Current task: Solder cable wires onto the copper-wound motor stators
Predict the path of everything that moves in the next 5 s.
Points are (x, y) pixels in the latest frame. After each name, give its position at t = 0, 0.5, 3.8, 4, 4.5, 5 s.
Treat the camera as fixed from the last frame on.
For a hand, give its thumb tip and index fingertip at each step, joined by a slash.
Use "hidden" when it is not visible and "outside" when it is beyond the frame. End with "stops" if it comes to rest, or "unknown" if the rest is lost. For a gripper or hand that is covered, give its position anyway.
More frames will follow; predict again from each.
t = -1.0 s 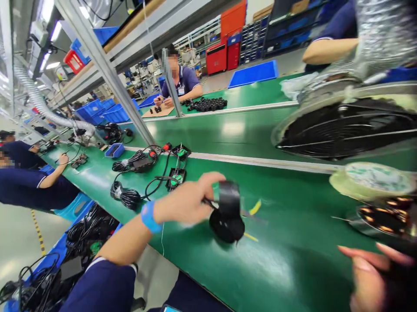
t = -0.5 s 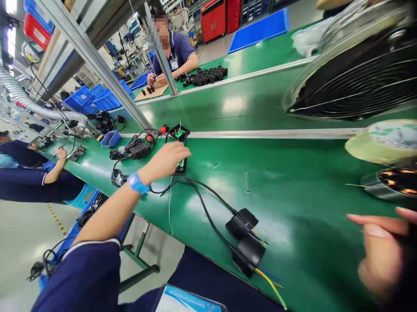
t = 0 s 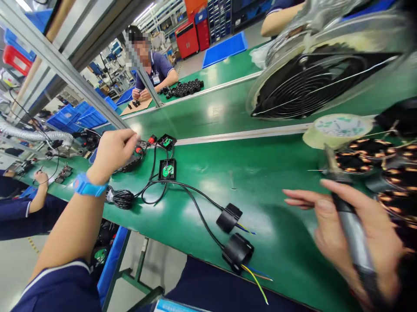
soldering iron: (351, 227) (248, 221) hidden hidden outside (285, 203)
thin silver solder wire: (169, 176) (181, 125) hidden hidden (199, 153) (184, 168)
copper-wound motor stator: hidden hidden outside (323, 176) (297, 181) (291, 176)
left hand: (137, 137)/(134, 147) (168, 172)/(172, 173) outside (308, 178)/(303, 179) (283, 192)/(283, 178) (216, 178)/(217, 180)
right hand: (308, 197)/(308, 184) (214, 201)/(219, 181) unknown

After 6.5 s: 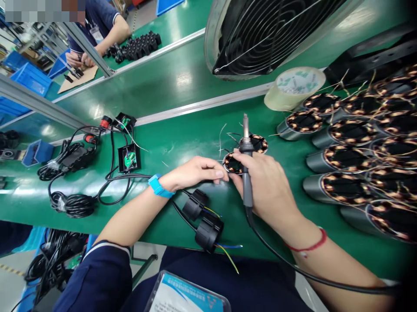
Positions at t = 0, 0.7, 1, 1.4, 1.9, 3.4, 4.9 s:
black round motor cap with cable: (195, 205) (189, 176) (192, 169) (196, 175) (196, 175) (208, 172) (208, 171)
soldering iron: (247, 173) (257, 193) (247, 182) (250, 176) (254, 175) (290, 190) hidden
thin silver solder wire: (137, 144) (146, 160) (150, 159) (160, 140) (155, 138) (160, 137) (160, 140)
left hand: (226, 176)/(226, 183) (186, 167)/(195, 166) (184, 158)/(191, 154) (178, 168)/(182, 177) (177, 171)/(183, 180) (218, 154)/(216, 162) (219, 152)/(217, 161)
right hand: (234, 171)/(232, 156) (231, 182)/(227, 161) (218, 176)/(227, 154) (216, 173)/(230, 150) (218, 175)/(238, 149) (279, 182)/(267, 175) unknown

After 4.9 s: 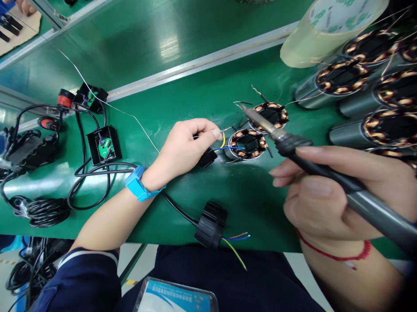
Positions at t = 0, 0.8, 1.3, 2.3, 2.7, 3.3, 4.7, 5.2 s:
black round motor cap with cable: (206, 158) (202, 156) (189, 140) hidden hidden (205, 170) (205, 165) (205, 166)
soldering iron: hidden (272, 151) (274, 172) (282, 166) (285, 167) (303, 166) hidden (284, 175)
thin silver solder wire: (136, 119) (130, 116) (121, 130) (124, 137) (136, 122) (138, 141) (137, 129) (135, 129)
left hand: (220, 131)/(217, 143) (219, 131)/(216, 141) (209, 159)/(206, 160) (212, 154)/(215, 154) (220, 156)/(220, 163) (213, 149)/(218, 155) (212, 143)/(213, 156) (214, 144)/(214, 156)

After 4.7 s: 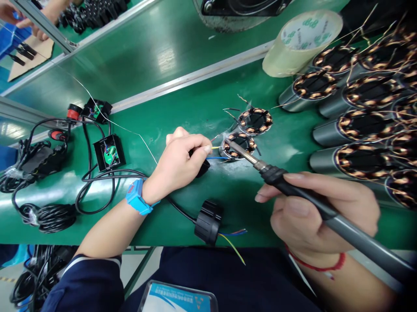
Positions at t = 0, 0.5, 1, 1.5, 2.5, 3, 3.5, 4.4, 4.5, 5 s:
black round motor cap with cable: (202, 166) (202, 167) hidden hidden (199, 158) hidden hidden (201, 158) (200, 158) (196, 155)
soldering iron: hidden (266, 169) (263, 163) (282, 154) hidden hidden (322, 217) (258, 162) (258, 161) (246, 168)
thin silver solder wire: (139, 136) (138, 136) (140, 128) (142, 130) (141, 148) (142, 147) (142, 148) (138, 144) (136, 136) (136, 129)
copper-wound motor stator: (238, 146) (234, 146) (234, 144) (235, 142) (238, 147) (238, 147) (238, 147) (233, 147) (233, 147) (227, 152)
left hand: (207, 146)/(208, 158) (208, 146)/(210, 158) (212, 147)/(220, 148) (221, 160)/(225, 155) (214, 153)/(216, 157) (214, 152)/(215, 156) (215, 151)/(215, 155) (211, 154)/(212, 155) (208, 154)/(210, 158) (210, 151)/(211, 155)

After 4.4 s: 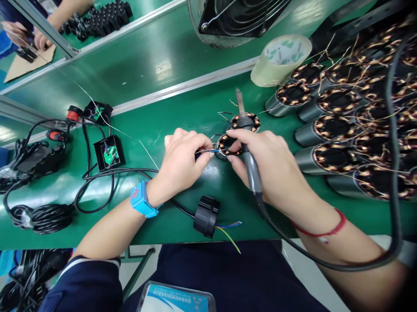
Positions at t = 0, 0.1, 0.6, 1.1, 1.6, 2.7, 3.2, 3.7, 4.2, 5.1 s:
black round motor cap with cable: (199, 156) (198, 156) (195, 153) (195, 152) (195, 159) (189, 168) (185, 168) stops
soldering iron: (250, 158) (250, 157) (240, 163) (251, 158) (246, 158) (231, 154) (232, 152) (230, 148) (222, 148) (229, 159)
thin silver solder wire: (140, 142) (139, 135) (139, 128) (138, 128) (135, 127) (141, 113) (138, 112) (138, 112) (134, 112) (133, 107)
copper-wound motor stator: (228, 146) (228, 145) (222, 149) (227, 148) (223, 154) (215, 156) stops
left hand: (208, 152)/(209, 154) (205, 152)/(208, 156) (208, 149)/(209, 153) (207, 150)/(209, 155) (206, 147)/(205, 147) (201, 151)/(195, 156) (199, 150)/(193, 156) (195, 149)/(194, 157) (195, 148)/(193, 156) (193, 147)/(191, 156)
right hand: (234, 154)/(226, 135) (232, 152)/(223, 136) (224, 155)/(212, 137) (221, 157)/(232, 126) (227, 151)/(221, 132) (210, 157)/(198, 141) (209, 157)/(203, 130) (209, 146)/(201, 128) (201, 147)/(187, 131) (208, 159)/(200, 140)

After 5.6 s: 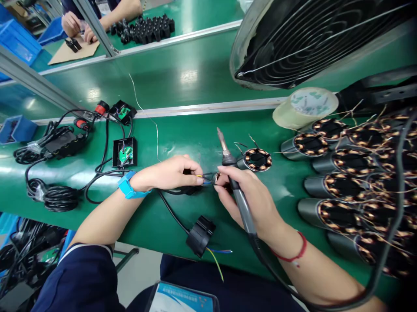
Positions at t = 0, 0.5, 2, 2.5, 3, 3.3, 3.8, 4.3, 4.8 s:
black round motor cap with cable: (191, 185) (190, 185) (176, 129) (180, 130) stops
soldering iron: (238, 195) (230, 197) (260, 165) (269, 206) (286, 182) (266, 188) (266, 188) (265, 189) (261, 188)
thin silver solder wire: (155, 124) (156, 123) (126, 123) (157, 117) (159, 156) (169, 148) (170, 157) (176, 161) (176, 166)
copper-wound motor stator: (221, 180) (218, 180) (209, 133) stops
copper-wound motor stator: (256, 160) (256, 160) (250, 161) (254, 187) (253, 173) (247, 177) stops
left hand: (206, 181)/(200, 185) (206, 178)/(195, 181) (166, 111)/(169, 108) (199, 137)/(221, 146) (214, 158)/(212, 161) (230, 165)/(224, 171) (238, 172)/(225, 176) (239, 174)/(235, 179) (241, 185)/(235, 196)
right hand: (222, 185)/(216, 169) (214, 184)/(209, 172) (242, 164)/(249, 144) (231, 197)/(248, 170) (253, 176)/(273, 149) (244, 184)/(250, 160) (245, 186)/(250, 162) (243, 186)/(248, 162) (244, 187)/(245, 162)

